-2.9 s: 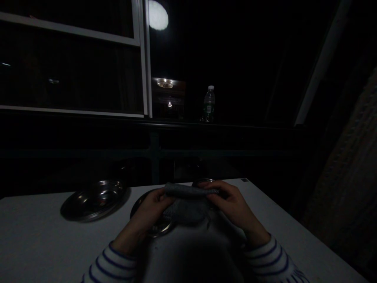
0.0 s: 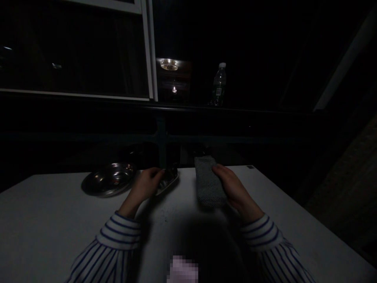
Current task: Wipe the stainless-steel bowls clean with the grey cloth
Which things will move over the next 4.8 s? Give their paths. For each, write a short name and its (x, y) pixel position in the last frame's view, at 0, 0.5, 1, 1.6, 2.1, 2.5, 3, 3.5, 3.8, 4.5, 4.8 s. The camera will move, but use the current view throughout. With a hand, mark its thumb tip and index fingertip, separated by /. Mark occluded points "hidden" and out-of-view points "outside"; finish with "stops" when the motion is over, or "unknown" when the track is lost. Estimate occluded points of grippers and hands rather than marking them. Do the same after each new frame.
grey cloth: (209, 182) (196, 167) (172, 167) (169, 171) (172, 172) (172, 172) (172, 174) (176, 172) (164, 179) (178, 171) (167, 177)
stainless-steel bowl: (164, 182) (166, 181) (161, 175) (162, 178) (165, 181) (162, 180) (163, 185) (164, 185) (161, 184) (167, 186) (163, 185)
left hand: (167, 170)/(167, 175) (159, 164)/(163, 166) (153, 160)/(163, 160) (160, 163)/(170, 164) (168, 177)/(169, 168) (161, 165)/(170, 176) (158, 164)/(171, 173) (155, 163)/(174, 171) (152, 163)/(169, 170) (153, 165)/(172, 171) (150, 163)/(167, 168)
right hand: (211, 166)/(206, 167) (200, 162)/(197, 153) (178, 182)/(170, 164) (172, 183)/(166, 171) (169, 185)/(165, 171) (171, 185)/(166, 170) (173, 186)/(168, 172) (179, 182)/(173, 168) (168, 190)/(162, 177) (178, 184)/(174, 168) (172, 188)/(166, 174)

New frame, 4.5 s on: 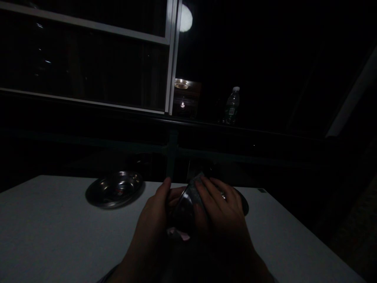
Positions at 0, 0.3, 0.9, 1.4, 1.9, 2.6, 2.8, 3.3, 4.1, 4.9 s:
grey cloth: (196, 189) (184, 195) (186, 195) (200, 188) (198, 189) (186, 203) (187, 195) (181, 202) (195, 192) (207, 185)
stainless-steel bowl: (187, 206) (182, 205) (183, 208) (187, 206) (186, 206) (183, 194) (185, 197) (182, 195) (188, 200) (196, 206)
left hand: (171, 180)/(190, 188) (169, 178)/(184, 185) (170, 180)/(186, 186) (174, 179)/(187, 195) (174, 179)/(186, 193) (172, 178)/(181, 183) (179, 182)/(184, 184) (177, 180)/(183, 183) (186, 184)/(191, 193) (188, 185)/(190, 212)
right hand: (195, 205)/(192, 185) (189, 209)/(183, 191) (187, 211)/(181, 193) (200, 203)/(195, 184) (200, 205)/(195, 186) (177, 217)/(173, 202) (182, 214)/(177, 199) (188, 213)/(179, 200) (200, 207)/(192, 191) (207, 201)/(201, 184)

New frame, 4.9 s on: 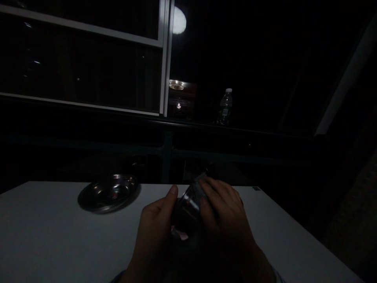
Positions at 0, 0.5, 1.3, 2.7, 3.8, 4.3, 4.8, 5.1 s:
grey cloth: (200, 186) (191, 195) (202, 186) (206, 183) (180, 202) (180, 201) (184, 195) (185, 197)
stainless-steel bowl: (188, 207) (184, 209) (187, 208) (186, 206) (182, 208) (182, 208) (181, 203) (185, 196)
left hand: (181, 186)/(182, 213) (179, 186)/(180, 213) (179, 186)/(184, 202) (178, 184)/(183, 190) (171, 185)/(175, 209) (171, 186)/(174, 208) (178, 186)/(181, 188) (179, 186)/(184, 186)
right hand: (200, 202)/(194, 184) (194, 207)/(187, 192) (204, 200)/(197, 183) (209, 195)/(201, 180) (185, 213)/(177, 199) (188, 211)/(180, 196) (180, 212)/(176, 196) (185, 212)/(179, 198)

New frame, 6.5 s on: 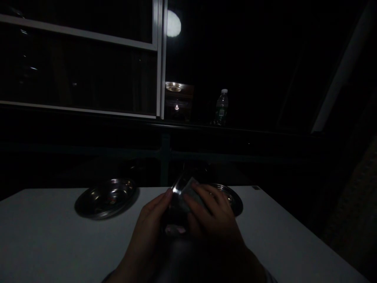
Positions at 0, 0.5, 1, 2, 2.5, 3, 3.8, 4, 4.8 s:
grey cloth: (189, 195) (201, 188) (196, 191) (208, 187) (207, 187) (203, 188) (186, 204) (188, 200) (196, 193)
stainless-steel bowl: (181, 203) (187, 208) (186, 210) (189, 213) (189, 213) (188, 214) (181, 213) (180, 212) (184, 216)
left hand: (175, 191)/(182, 194) (180, 194)/(187, 199) (176, 193)/(183, 213) (180, 193)/(186, 222) (180, 193)/(186, 220) (177, 194)/(183, 212) (176, 192)/(179, 204) (171, 189)/(179, 207) (172, 188)/(180, 215)
right hand: (191, 213)/(183, 198) (205, 202)/(198, 186) (196, 209)/(191, 194) (211, 197)/(205, 182) (210, 197)/(203, 183) (206, 201)/(199, 186) (188, 217)/(182, 203) (186, 218)/(180, 204) (196, 211)/(190, 194)

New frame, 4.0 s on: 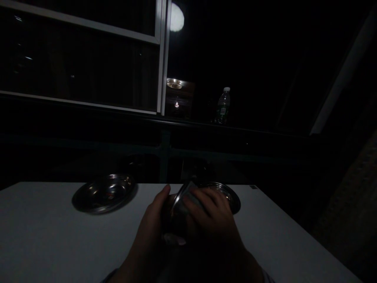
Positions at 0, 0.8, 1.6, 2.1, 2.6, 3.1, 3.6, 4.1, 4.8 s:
grey cloth: (188, 197) (197, 190) (186, 199) (189, 196) (181, 211) (179, 214) (178, 212) (197, 190) (180, 210)
stainless-steel bowl: (181, 208) (185, 212) (180, 209) (181, 210) (177, 199) (177, 203) (181, 200) (182, 209) (186, 201)
left hand: (172, 185)/(180, 203) (173, 184)/(181, 211) (176, 188)/(181, 202) (176, 191)/(184, 201) (168, 184)/(173, 188) (169, 186)/(173, 189) (172, 187)/(175, 191) (177, 189)/(182, 195) (174, 186)/(176, 201)
right hand: (187, 214)/(180, 200) (196, 207)/(190, 191) (190, 212)/(183, 197) (186, 211)/(181, 197) (167, 229)/(162, 221) (170, 230)/(164, 218) (166, 235)/(159, 226) (200, 203)/(194, 188) (176, 224)/(168, 214)

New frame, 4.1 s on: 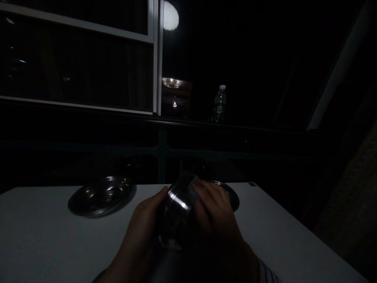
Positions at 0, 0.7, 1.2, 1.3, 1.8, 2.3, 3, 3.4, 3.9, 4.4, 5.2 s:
grey cloth: (193, 189) (176, 211) (179, 206) (189, 193) (193, 192) (181, 205) (198, 188) (196, 193) stops
stainless-steel bowl: (178, 210) (182, 202) (182, 208) (183, 212) (186, 214) (185, 203) (185, 210) (185, 213) stops
left hand: (173, 189)/(179, 195) (170, 186)/(173, 202) (173, 188)/(177, 206) (182, 193)/(184, 212) (189, 202)/(197, 208) (177, 186)/(179, 204) (175, 189)/(175, 213) (177, 190)/(175, 214) (173, 188)/(181, 212) (172, 187)/(181, 212) (170, 186)/(176, 216)
right hand: (197, 203)/(190, 188) (172, 226)/(164, 215) (179, 217)/(171, 203) (194, 204)/(187, 189) (199, 202)/(190, 187) (175, 222)/(166, 211) (203, 197)/(196, 184) (199, 201)/(192, 189) (202, 199)/(194, 187) (201, 202)/(194, 189) (200, 203)/(193, 191)

